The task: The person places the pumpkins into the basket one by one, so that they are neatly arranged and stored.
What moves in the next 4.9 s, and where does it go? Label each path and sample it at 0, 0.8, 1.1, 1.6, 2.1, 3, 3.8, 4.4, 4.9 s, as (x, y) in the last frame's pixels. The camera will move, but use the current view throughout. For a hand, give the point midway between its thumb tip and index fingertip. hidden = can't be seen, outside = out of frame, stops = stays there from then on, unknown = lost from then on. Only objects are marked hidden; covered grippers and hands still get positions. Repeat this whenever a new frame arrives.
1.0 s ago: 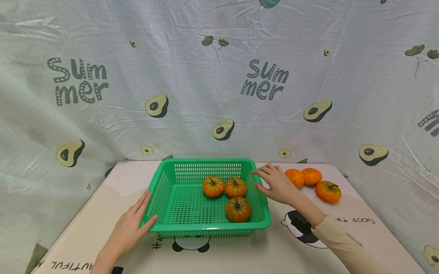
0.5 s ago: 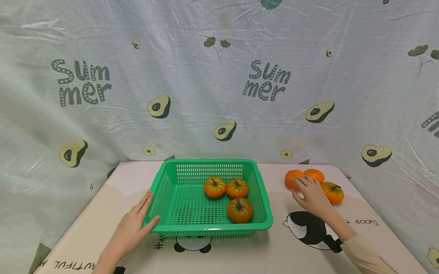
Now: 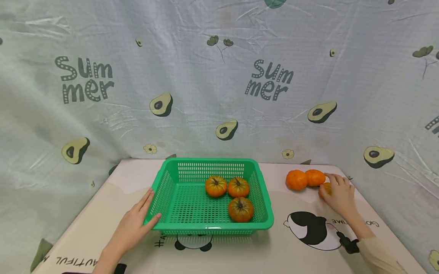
small orange pumpkin: (328, 190) (329, 193) (329, 193) (329, 193) (328, 192) (330, 194) (325, 193) (300, 189) (287, 186)
right hand: (321, 181) (329, 183) (329, 183) (327, 187) (325, 189) (327, 191) (321, 189) (296, 185) (281, 183)

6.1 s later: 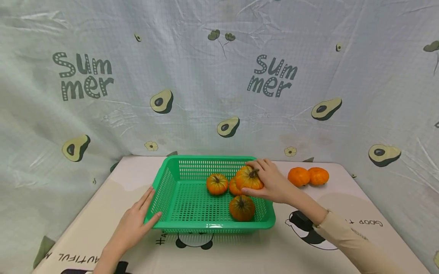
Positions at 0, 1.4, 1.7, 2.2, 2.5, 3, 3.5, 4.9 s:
small orange pumpkin: (249, 180) (212, 188) (213, 192) (214, 201) (215, 203) stops
right hand: (240, 177) (203, 188) (204, 193) (207, 203) (208, 203) (209, 204) (209, 201) (264, 172)

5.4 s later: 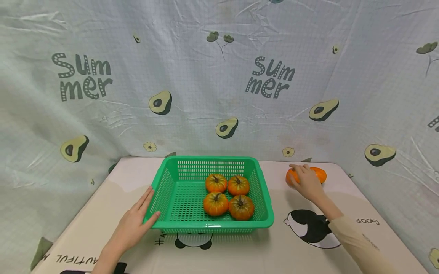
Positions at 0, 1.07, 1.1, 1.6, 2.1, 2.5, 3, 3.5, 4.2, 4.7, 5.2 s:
small orange pumpkin: (293, 177) (294, 177) (294, 177) (295, 179) (295, 185) (291, 191) (292, 196) stops
right hand: (287, 170) (298, 167) (298, 167) (296, 170) (294, 177) (284, 183) (282, 189) (281, 195) stops

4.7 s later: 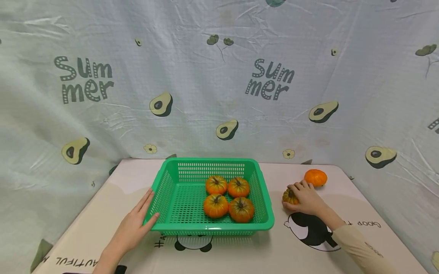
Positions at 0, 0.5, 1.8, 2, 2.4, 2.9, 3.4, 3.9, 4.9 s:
small orange pumpkin: (292, 199) (291, 198) (261, 175) (252, 174) (232, 171) (215, 170) (202, 174) (196, 178) (193, 183)
right hand: (282, 196) (283, 195) (253, 173) (244, 173) (223, 169) (206, 167) (195, 171) (188, 173) (184, 184)

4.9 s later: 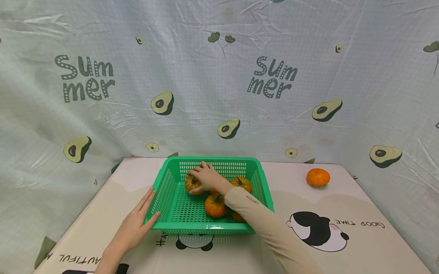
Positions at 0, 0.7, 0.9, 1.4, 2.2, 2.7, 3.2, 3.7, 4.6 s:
right hand: (185, 183) (188, 182) (188, 181) (190, 169) (227, 177) (266, 171) (297, 170) (319, 166) (315, 172)

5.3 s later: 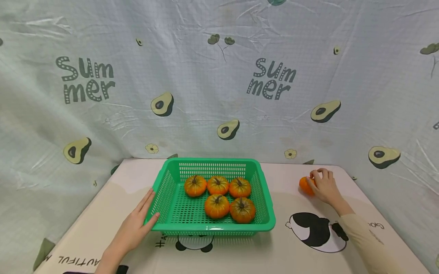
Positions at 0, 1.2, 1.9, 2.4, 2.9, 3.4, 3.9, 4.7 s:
small orange pumpkin: (308, 186) (304, 189) (304, 189) (303, 191) (304, 189) (299, 188) (286, 181) (252, 183)
right hand: (307, 178) (298, 183) (298, 185) (298, 185) (298, 184) (292, 183) (279, 178) (244, 183)

